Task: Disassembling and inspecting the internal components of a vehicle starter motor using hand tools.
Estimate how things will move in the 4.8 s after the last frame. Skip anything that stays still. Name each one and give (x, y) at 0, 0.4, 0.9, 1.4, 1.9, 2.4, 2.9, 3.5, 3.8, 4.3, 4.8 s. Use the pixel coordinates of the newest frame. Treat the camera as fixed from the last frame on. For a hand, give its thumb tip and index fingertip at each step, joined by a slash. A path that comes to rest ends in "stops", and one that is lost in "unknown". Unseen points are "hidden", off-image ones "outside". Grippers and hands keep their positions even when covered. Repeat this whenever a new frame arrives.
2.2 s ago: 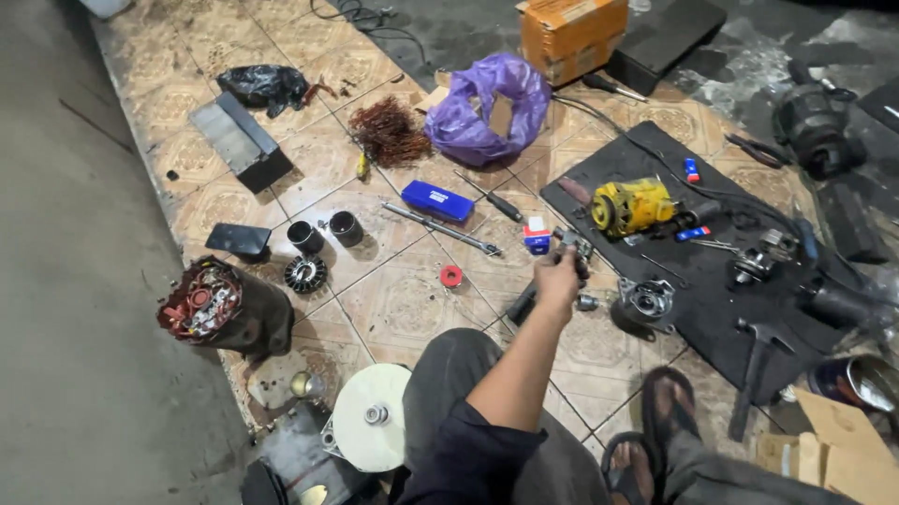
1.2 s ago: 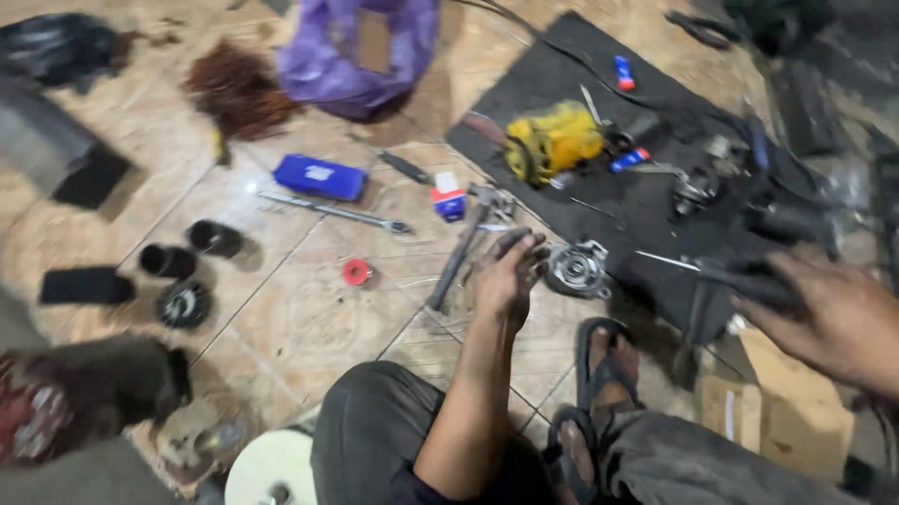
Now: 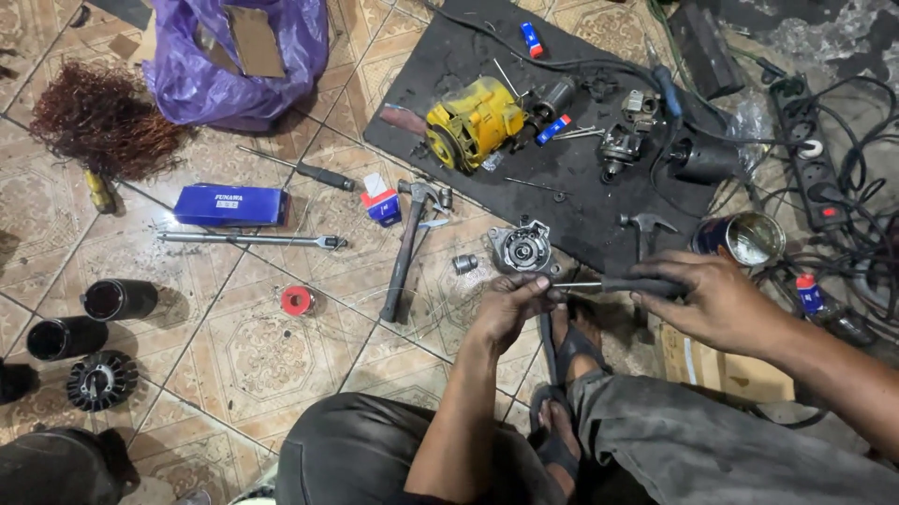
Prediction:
black-handled screwdriver: (627, 285) (628, 284) (615, 273) (606, 251) (564, 224) (561, 218) (564, 218) (562, 215) (560, 212) (569, 204) (568, 201)
small dark screw: (544, 285) (547, 285) (539, 281) (538, 258) hidden hidden hidden hidden hidden hidden hidden
left hand: (547, 284)/(550, 281) (550, 287)/(553, 284) (544, 279)/(543, 284) (553, 256)/(549, 250) (571, 261)/(557, 244) (570, 249)/(556, 225) (567, 256)/(552, 228) (562, 254)/(544, 230) (521, 261)/(500, 226) (506, 282)/(491, 251) (517, 292)/(502, 262)
right hand: (638, 303)/(630, 274) (639, 307)/(629, 276) (641, 298)/(619, 274) (622, 261)/(609, 230) (575, 231)/(574, 227) (575, 223)/(576, 218) (580, 226)/(578, 217) (573, 225)/(578, 214) (575, 214)/(573, 211) (580, 227)/(578, 194) (569, 214)/(573, 189)

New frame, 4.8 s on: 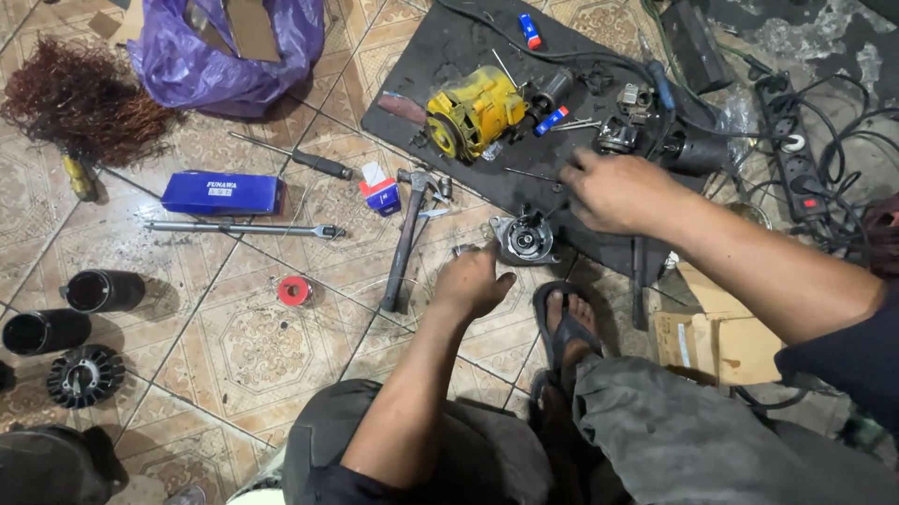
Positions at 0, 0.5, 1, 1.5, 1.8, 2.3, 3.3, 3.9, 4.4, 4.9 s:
left hand: (514, 283)/(499, 254) (515, 285)/(503, 243) (539, 280)/(535, 226) (525, 294)/(505, 259) (524, 298)/(507, 258) (526, 298)/(507, 255) (524, 299)/(507, 259) (525, 297)/(510, 254) (563, 297)/(525, 293) (476, 221)/(420, 173)
right hand: (569, 205)/(571, 180) (580, 220)/(577, 183) (569, 198)/(584, 183) (570, 196)/(572, 176) (563, 199)/(570, 178) (568, 200)/(575, 184) (560, 202)/(569, 177) (559, 214)/(559, 168) (565, 223)/(560, 171) (562, 202)/(566, 174)

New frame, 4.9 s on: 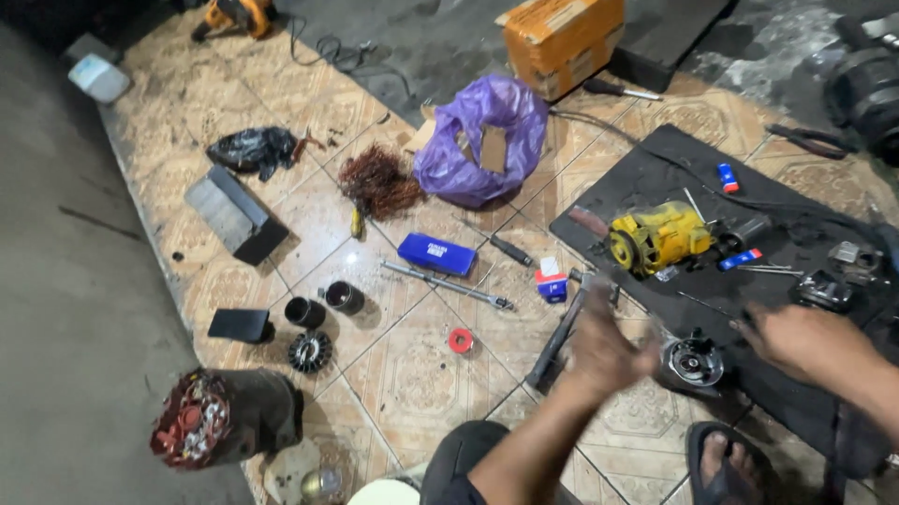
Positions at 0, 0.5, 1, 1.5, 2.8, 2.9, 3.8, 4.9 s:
left hand: (651, 314)/(615, 265) (612, 301)/(597, 271) (701, 383)/(712, 342) (678, 411)/(660, 373) (720, 401)/(693, 320) (719, 402)/(690, 328) (716, 399)/(697, 348) (722, 391)/(710, 342)
right hand: (738, 332)/(747, 308) (737, 342)/(748, 316) (751, 350)/(744, 309) (746, 348)/(747, 305) (762, 341)/(749, 311) (745, 334)/(753, 304) (777, 345)/(737, 320) (759, 351)/(758, 350)

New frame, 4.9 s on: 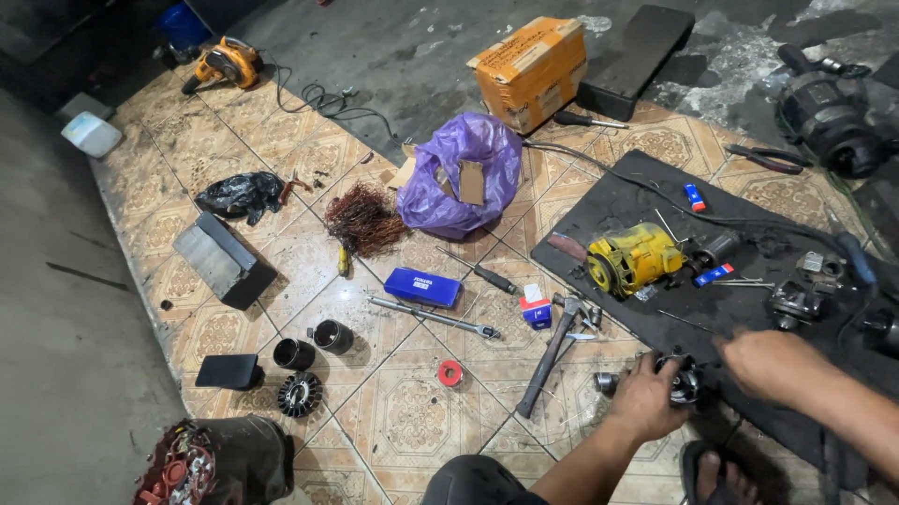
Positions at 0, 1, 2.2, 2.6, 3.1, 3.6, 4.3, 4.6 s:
black-handled screwdriver: (721, 353) (722, 356) (742, 339) (743, 343) (750, 357) (757, 366) (732, 367) (728, 359)
left hand: (697, 409)/(683, 360) (708, 392)/(683, 397) (645, 314)/(606, 264) (603, 309)/(660, 299) (683, 364)/(666, 343) (675, 399)/(654, 351) (699, 421)/(664, 354) (704, 418)/(669, 355)
right hand: (736, 366)/(735, 365) (737, 368)/(722, 351) (735, 344)/(749, 315) (727, 374)/(715, 356) (752, 371)/(754, 343) (751, 380)/(758, 365) (742, 389)/(753, 372) (754, 386)/(749, 368)

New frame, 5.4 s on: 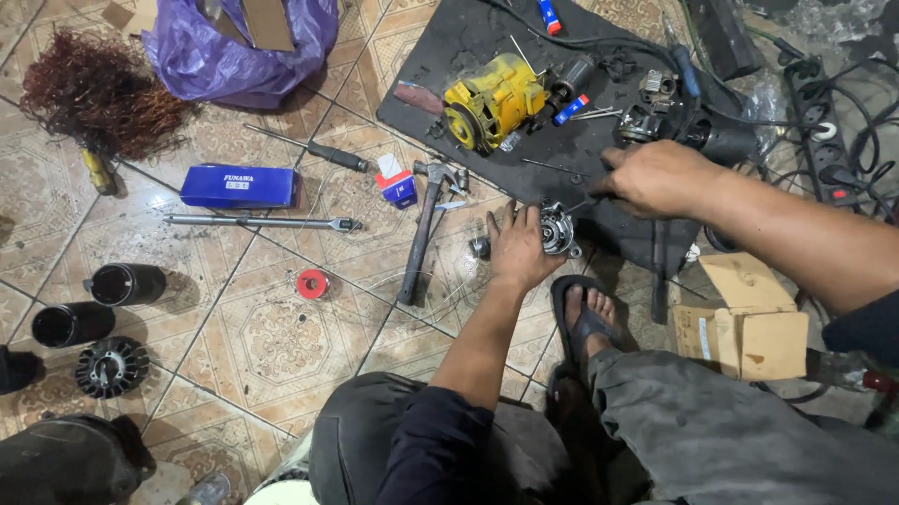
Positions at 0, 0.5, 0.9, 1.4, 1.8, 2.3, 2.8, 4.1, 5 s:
left hand: (568, 260)/(537, 212) (568, 259)/(533, 199) (570, 258)/(532, 199) (575, 260)/(551, 199) (577, 262)/(567, 205) (569, 260)/(561, 210) (570, 261)/(565, 211) (581, 258)/(545, 196) (570, 257)/(544, 213)
right hand: (630, 209)/(612, 196) (618, 206)/(597, 197) (613, 204)/(609, 197) (605, 209)/(621, 213) (598, 217)/(604, 219) (594, 209)/(603, 210) (596, 206)/(604, 207) (594, 210)/(598, 213) (586, 201)/(594, 203)

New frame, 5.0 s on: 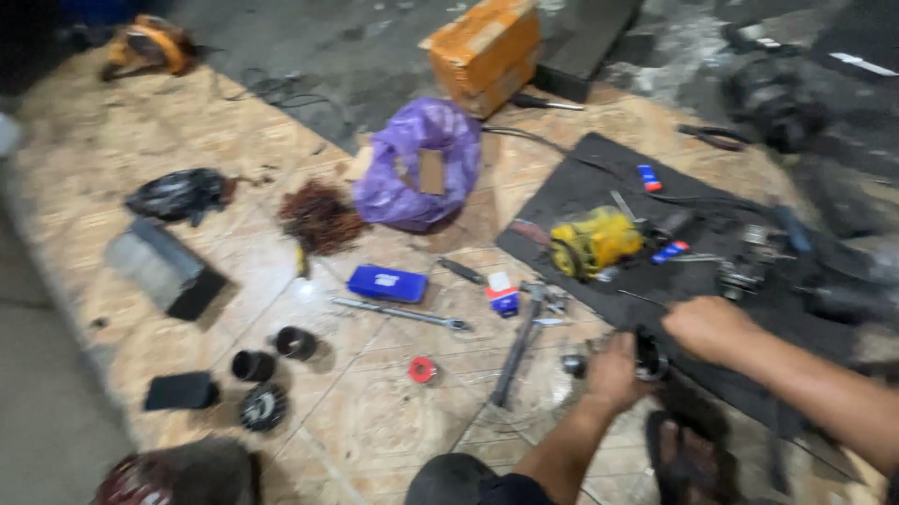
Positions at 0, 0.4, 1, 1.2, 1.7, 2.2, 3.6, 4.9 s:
black-handled screwdriver: hidden hidden hidden hidden (755, 392) (728, 455) (663, 419) (649, 424)
silver starter motor housing: (648, 356) (642, 353) (636, 356) (634, 356) (635, 362) (621, 356) (617, 370) (617, 370)
left hand: (651, 384)/(626, 338) (657, 384)/(621, 329) (646, 383)/(621, 343) (647, 385)/(617, 335) (650, 392)/(619, 335) (625, 388)/(590, 344) (604, 413)/(596, 356) (558, 430)/(555, 433)
right hand: (669, 334)/(677, 337) (663, 336)/(672, 341) (662, 328)/(667, 337) (660, 330)/(664, 340) (757, 406)/(750, 382) (744, 455)/(750, 450) (665, 444)/(655, 403) (644, 433)/(631, 396)

